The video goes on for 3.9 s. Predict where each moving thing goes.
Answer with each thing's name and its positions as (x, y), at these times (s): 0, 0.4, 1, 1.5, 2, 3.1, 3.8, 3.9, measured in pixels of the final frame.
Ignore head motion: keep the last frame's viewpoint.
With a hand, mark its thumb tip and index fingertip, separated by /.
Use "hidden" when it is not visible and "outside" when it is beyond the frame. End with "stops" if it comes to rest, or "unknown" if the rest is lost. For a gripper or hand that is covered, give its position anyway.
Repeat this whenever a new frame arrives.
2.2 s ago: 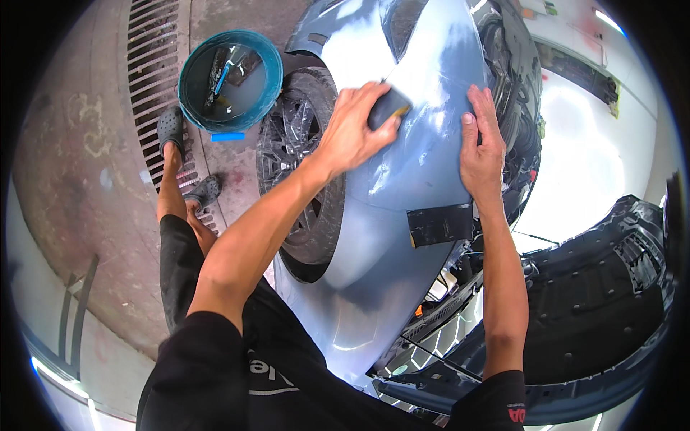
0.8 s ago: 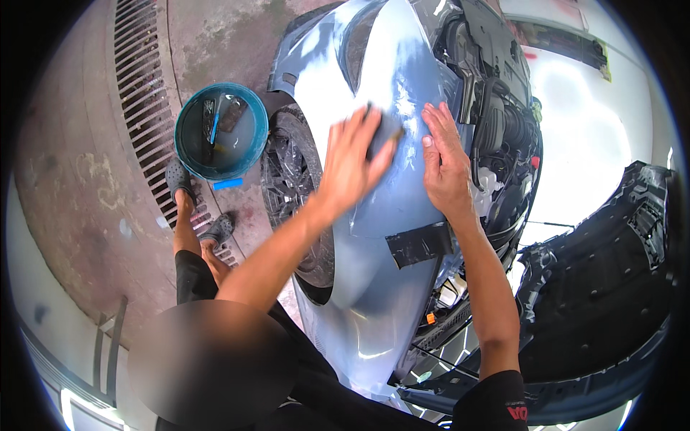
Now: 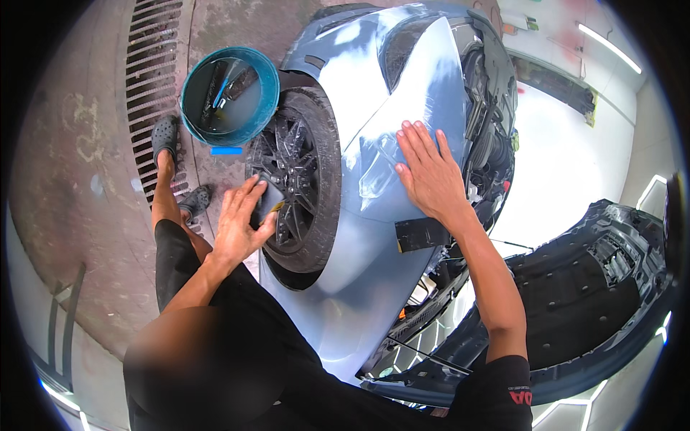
black sanding block with yellow edge: (267, 203) (322, 172) (375, 131) (380, 131) (385, 111) (379, 135) (346, 188) (323, 177)
left hand: (270, 215)/(263, 183) (326, 191)/(322, 161) (369, 149)/(376, 117) (373, 151)/(385, 121) (379, 137)/(391, 107) (375, 143)/(390, 117) (335, 204)/(349, 176) (312, 198)/(323, 166)
right hand: (398, 163)/(400, 131) (390, 154)/(390, 123) (422, 173)/(421, 144) (424, 171)/(422, 146) (425, 171)/(423, 144) (427, 171)/(424, 146) (402, 148)/(409, 118) (390, 136)/(398, 106)

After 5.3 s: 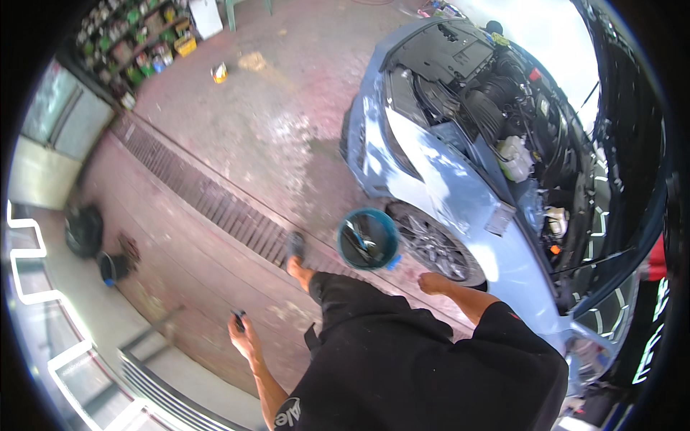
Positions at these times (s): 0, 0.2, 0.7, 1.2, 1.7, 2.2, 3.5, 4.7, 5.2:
black sanding block with yellow edge: (239, 321) (224, 349) (191, 186) (204, 59) outside outside outside outside outside
left hand: (242, 317)/(233, 317) (218, 323)/(220, 331) (189, 229)/(194, 241) (209, 46)/(211, 56) outside outside outside outside outside
right hand: (415, 284)/(420, 285) (378, 260)/(382, 263) (330, 169)/(337, 173) (281, 19)/(288, 25) outside outside (448, 9)/(442, 10) (495, 33)/(501, 39) (510, 60)/(514, 67)

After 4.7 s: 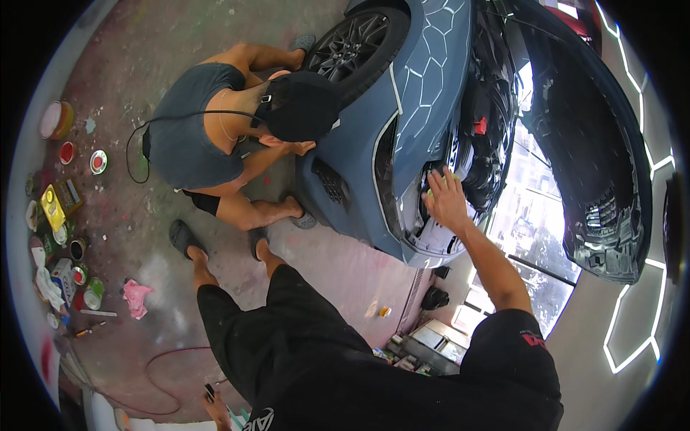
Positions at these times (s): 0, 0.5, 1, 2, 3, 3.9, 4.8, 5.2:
black sanding block with yellow edge: (210, 392) (262, 397) (310, 395) (292, 334) (448, 317) (456, 292) (474, 250) (478, 224)
left hand: (217, 389)/(212, 391) (305, 388)/(299, 393) (313, 381)/(306, 385) (303, 336)/(289, 326) (443, 320)/(452, 315) (470, 249)/(474, 240) (480, 204)/(481, 196) (481, 207)/(482, 199)
right hand: (424, 195)/(429, 174) (391, 104)/(390, 87) (399, 111)/(398, 93) (375, 352)/(372, 351) (450, 319)/(444, 315) (462, 291)/(453, 293) (477, 247)/(472, 250) (481, 223)/(476, 221)

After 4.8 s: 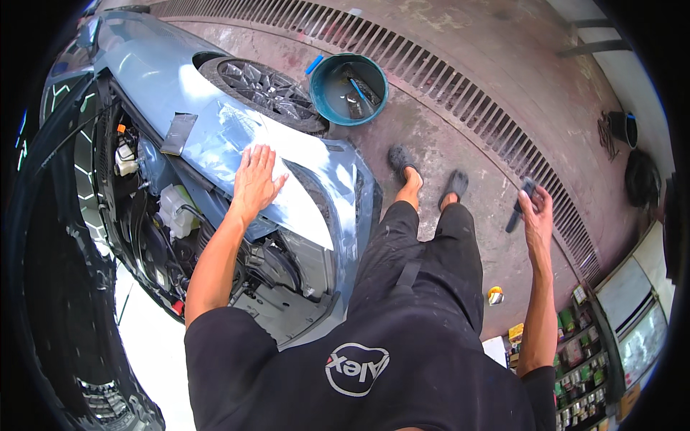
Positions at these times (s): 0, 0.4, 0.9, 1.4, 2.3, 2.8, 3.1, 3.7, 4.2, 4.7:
black sanding block with yellow edge: (522, 203) (419, 130) (375, 138) (279, 139) (279, 145) (274, 137) (328, 124) (416, 95) (374, 76) (360, 100)
left hand: (285, 175)/(269, 150) (290, 180)/(272, 158) (284, 186)/(270, 167) (226, 155)/(222, 146) (222, 154)/(221, 145) (221, 154)/(221, 144) (241, 157)/(235, 135) (379, 177)/(361, 161) (398, 92)/(362, 96) (369, 93)/(359, 114)
right hand: (522, 192)/(535, 187) (409, 128)/(424, 112) (363, 141)/(372, 124) (275, 153)/(278, 132) (267, 151)/(276, 134) (268, 139)/(275, 124) (321, 124)/(331, 117) (409, 95)/(418, 85) (365, 87)/(378, 61) (349, 87)/(358, 85)

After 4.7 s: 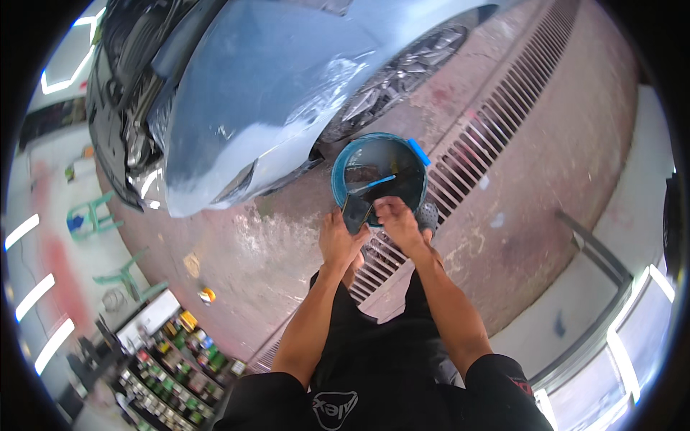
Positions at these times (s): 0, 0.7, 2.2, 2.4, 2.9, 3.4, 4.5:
black sanding block with yellow edge: (357, 212) hidden (264, 150) (277, 139) (262, 161) (274, 148) (305, 153)
left hand: (364, 226)/(339, 208) (391, 170)/(385, 162) (256, 167)/(264, 152) (265, 158)/(274, 143) (260, 164)/(266, 153) (270, 156)/(275, 145) (260, 208)/(262, 203)
right hand: (374, 202)/(380, 202) (397, 152)/(396, 156) (354, 129)/(366, 116) (352, 128)/(365, 115) (349, 127)/(363, 114) (353, 125)/(368, 112) (285, 163)/(310, 143)

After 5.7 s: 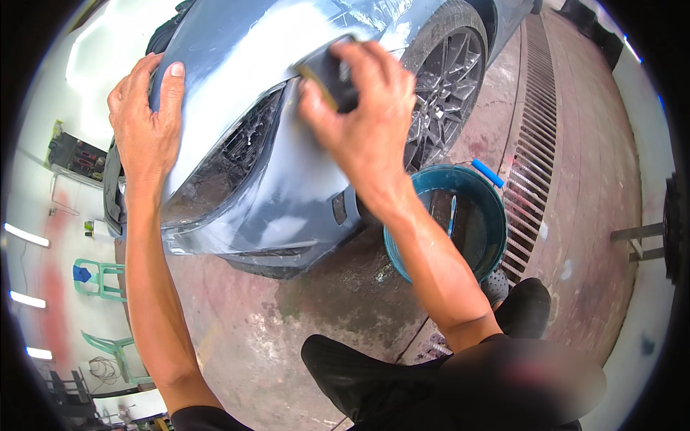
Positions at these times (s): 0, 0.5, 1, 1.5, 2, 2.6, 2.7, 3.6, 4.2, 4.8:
black sanding block with yellow edge: (333, 73) (341, 67) (347, 65) (343, 66) (346, 62) (329, 75) (356, 53) (336, 65) (325, 71) (488, 139)
left hand: (180, 68)/(160, 57) (178, 68)/(158, 57) (179, 69)/(159, 56) (180, 68)/(157, 55) (179, 69)/(159, 56) (175, 70)/(157, 57) (173, 72)/(155, 59) (177, 70)/(157, 57) (175, 74)/(155, 55) (365, 55)/(316, 1)
right hand: (312, 89)/(343, 48) (309, 90)/(339, 47) (311, 88)/(340, 44) (311, 91)/(336, 46) (315, 85)/(345, 42) (322, 77)/(353, 40) (326, 70)/(360, 37) (317, 79)/(348, 36) (309, 83)/(339, 46) (498, 117)/(503, 117)

